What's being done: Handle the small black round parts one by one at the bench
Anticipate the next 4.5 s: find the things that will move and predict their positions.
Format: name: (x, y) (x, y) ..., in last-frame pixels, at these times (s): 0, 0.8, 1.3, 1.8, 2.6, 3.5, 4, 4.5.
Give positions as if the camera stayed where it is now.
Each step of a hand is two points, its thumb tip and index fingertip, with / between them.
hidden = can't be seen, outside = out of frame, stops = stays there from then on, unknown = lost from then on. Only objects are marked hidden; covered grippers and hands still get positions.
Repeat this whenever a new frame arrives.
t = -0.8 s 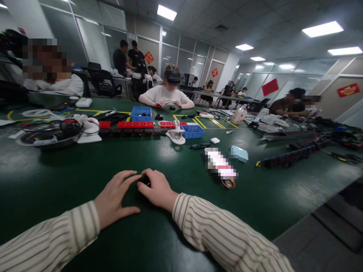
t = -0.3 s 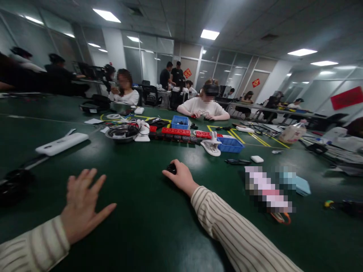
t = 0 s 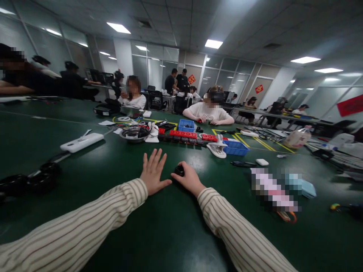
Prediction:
small black round part: (179, 171) (182, 160) (181, 162) (181, 161) (182, 163) (185, 164) (180, 166) (188, 166)
left hand: (172, 180)/(165, 155) (180, 166)/(179, 160) (178, 168)/(180, 163) (179, 168)/(179, 165) (181, 170)/(181, 164) (185, 172)/(182, 168) (182, 171)/(182, 170) (184, 174)/(186, 162)
right hand: (172, 175)/(177, 167) (178, 158)/(179, 154) (178, 161)/(180, 155) (178, 159)/(183, 158) (178, 159)/(184, 158) (180, 164)/(187, 160) (186, 170)/(181, 167) (184, 164)/(191, 161)

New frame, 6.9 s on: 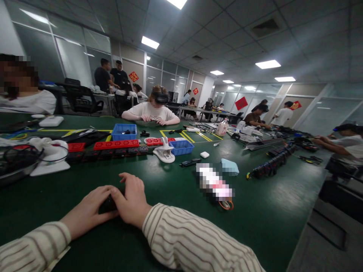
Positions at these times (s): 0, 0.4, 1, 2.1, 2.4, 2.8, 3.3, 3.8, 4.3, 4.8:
small black round part: (110, 203) (112, 201) (116, 199) (116, 198) (107, 204) (115, 198) (105, 207) (118, 202) (105, 207) (114, 203)
left hand: (119, 209)/(119, 193) (110, 208)/(117, 196) (117, 209)/(117, 192) (117, 211)/(118, 196) (112, 209)/(118, 196) (117, 208)/(118, 195) (111, 208)/(118, 197) (119, 212)/(121, 192) (113, 210)/(121, 197) (117, 212)/(121, 192)
right hand: (112, 190)/(120, 175) (104, 206)/(108, 197) (124, 182)/(126, 176) (102, 205)/(113, 194) (110, 209)/(101, 203) (101, 204)/(113, 185) (107, 212)/(93, 208) (120, 186)/(127, 179) (107, 213)/(99, 214) (108, 196)/(122, 174)

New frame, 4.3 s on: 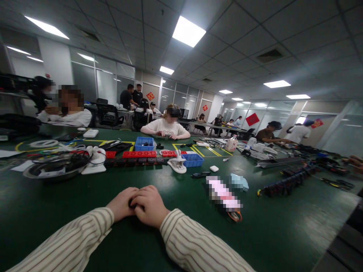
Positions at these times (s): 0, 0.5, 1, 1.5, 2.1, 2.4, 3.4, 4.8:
small black round part: (133, 203) (140, 200) (138, 201) (141, 199) (141, 198) (133, 204) (134, 203) (140, 199)
right hand: (136, 207)/(130, 207) (138, 193)/(148, 177) (135, 203)/(136, 195) (132, 203)/(140, 182) (135, 200)/(141, 193) (135, 207)/(129, 199) (138, 205)/(132, 199) (136, 196)/(146, 183)

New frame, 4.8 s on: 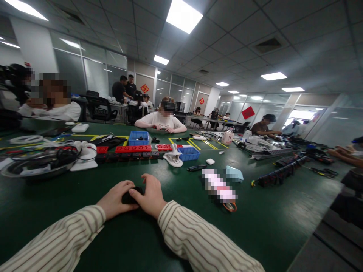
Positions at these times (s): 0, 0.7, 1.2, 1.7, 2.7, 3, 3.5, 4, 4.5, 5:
small black round part: (134, 195) (131, 197) (134, 194) (130, 196) (133, 194) (134, 197) (127, 200) (133, 195) (127, 199) (136, 194)
right hand: (130, 192)/(141, 178) (128, 196)/(129, 180) (126, 198)/(135, 189) (131, 199)/(128, 184) (131, 197)/(129, 184) (136, 186)/(142, 179) (129, 201)/(124, 197) (136, 186)/(143, 179) (132, 201)/(122, 197) (130, 196)/(136, 188)

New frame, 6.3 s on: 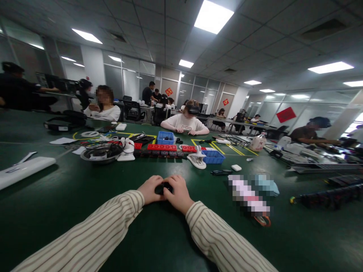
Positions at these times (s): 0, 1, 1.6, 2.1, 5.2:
right hand: (165, 189)/(163, 184) (166, 192)/(159, 187) (163, 185)/(169, 180) (165, 191)/(159, 188) (177, 179)/(174, 152)

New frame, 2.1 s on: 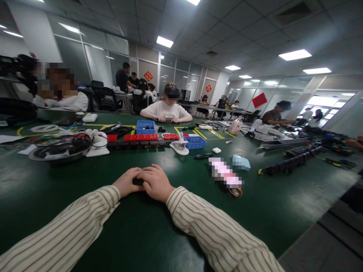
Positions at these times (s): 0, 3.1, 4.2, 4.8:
small black round part: (139, 181) (147, 179) stops
right hand: (144, 181)/(136, 179) (138, 167)/(134, 136) (141, 179)/(148, 171) (143, 180)/(143, 167)

